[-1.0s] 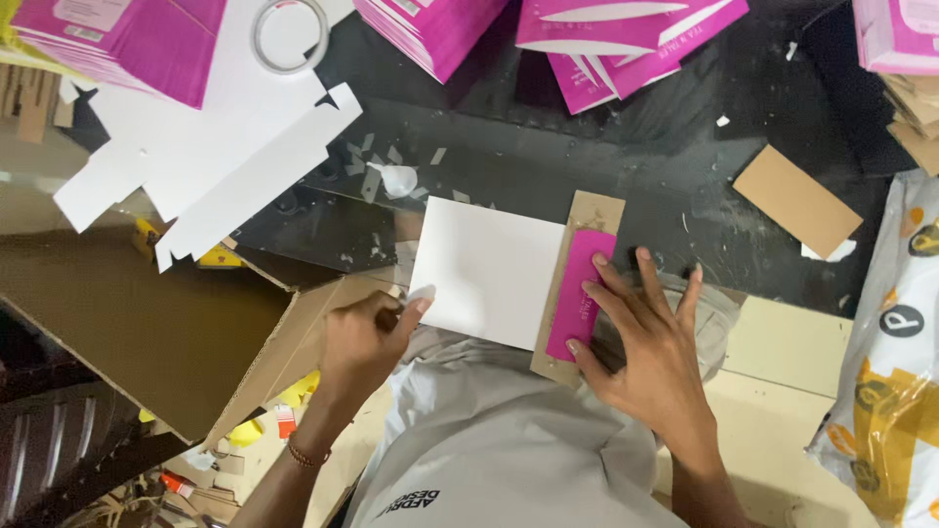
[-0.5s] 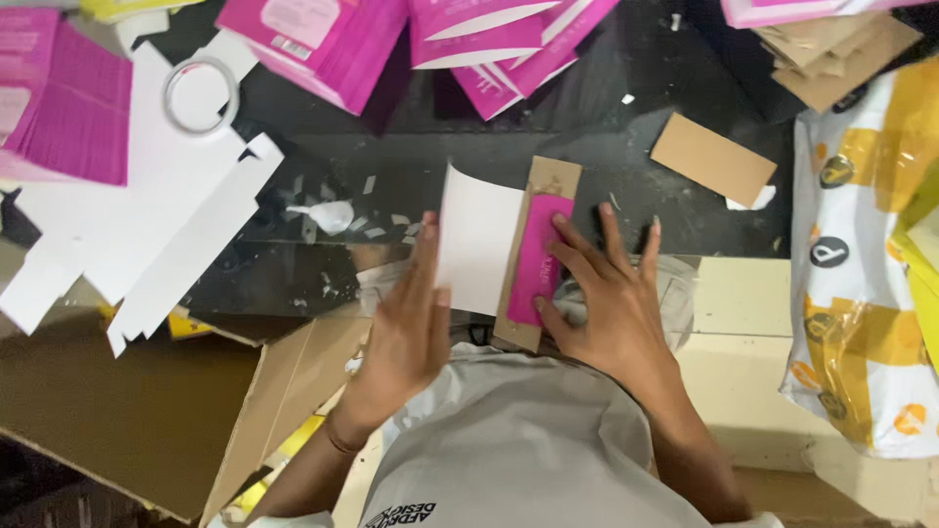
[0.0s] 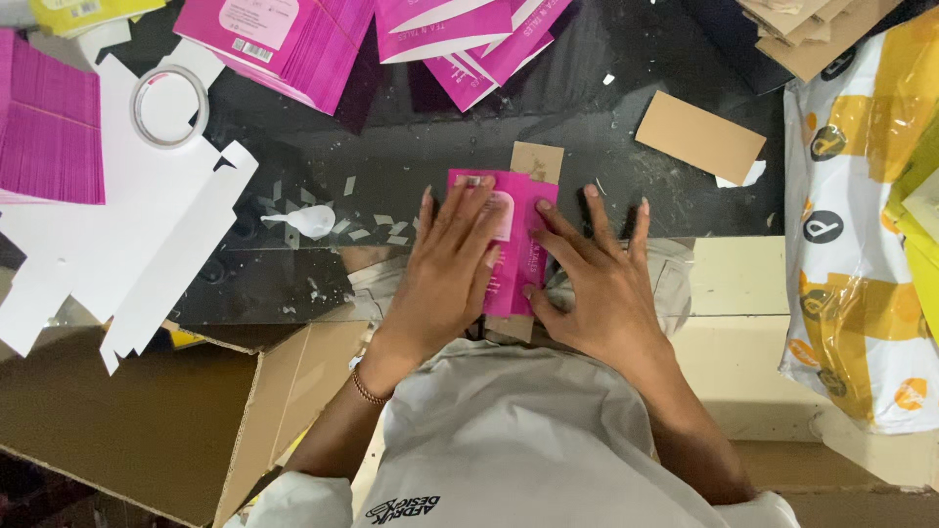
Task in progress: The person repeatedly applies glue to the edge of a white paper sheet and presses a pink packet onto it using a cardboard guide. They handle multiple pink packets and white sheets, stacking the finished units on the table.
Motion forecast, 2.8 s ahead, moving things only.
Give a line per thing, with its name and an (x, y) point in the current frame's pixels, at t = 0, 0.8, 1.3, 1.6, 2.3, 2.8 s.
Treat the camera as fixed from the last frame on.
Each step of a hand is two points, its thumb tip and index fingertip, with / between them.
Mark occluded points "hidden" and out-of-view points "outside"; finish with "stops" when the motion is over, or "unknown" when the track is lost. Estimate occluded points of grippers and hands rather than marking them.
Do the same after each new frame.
left hand: (492, 250)/(506, 201) (501, 257)/(510, 202) (504, 231)/(521, 181) (508, 245)/(524, 194) (495, 342)/(513, 305) (517, 253)/(525, 205)

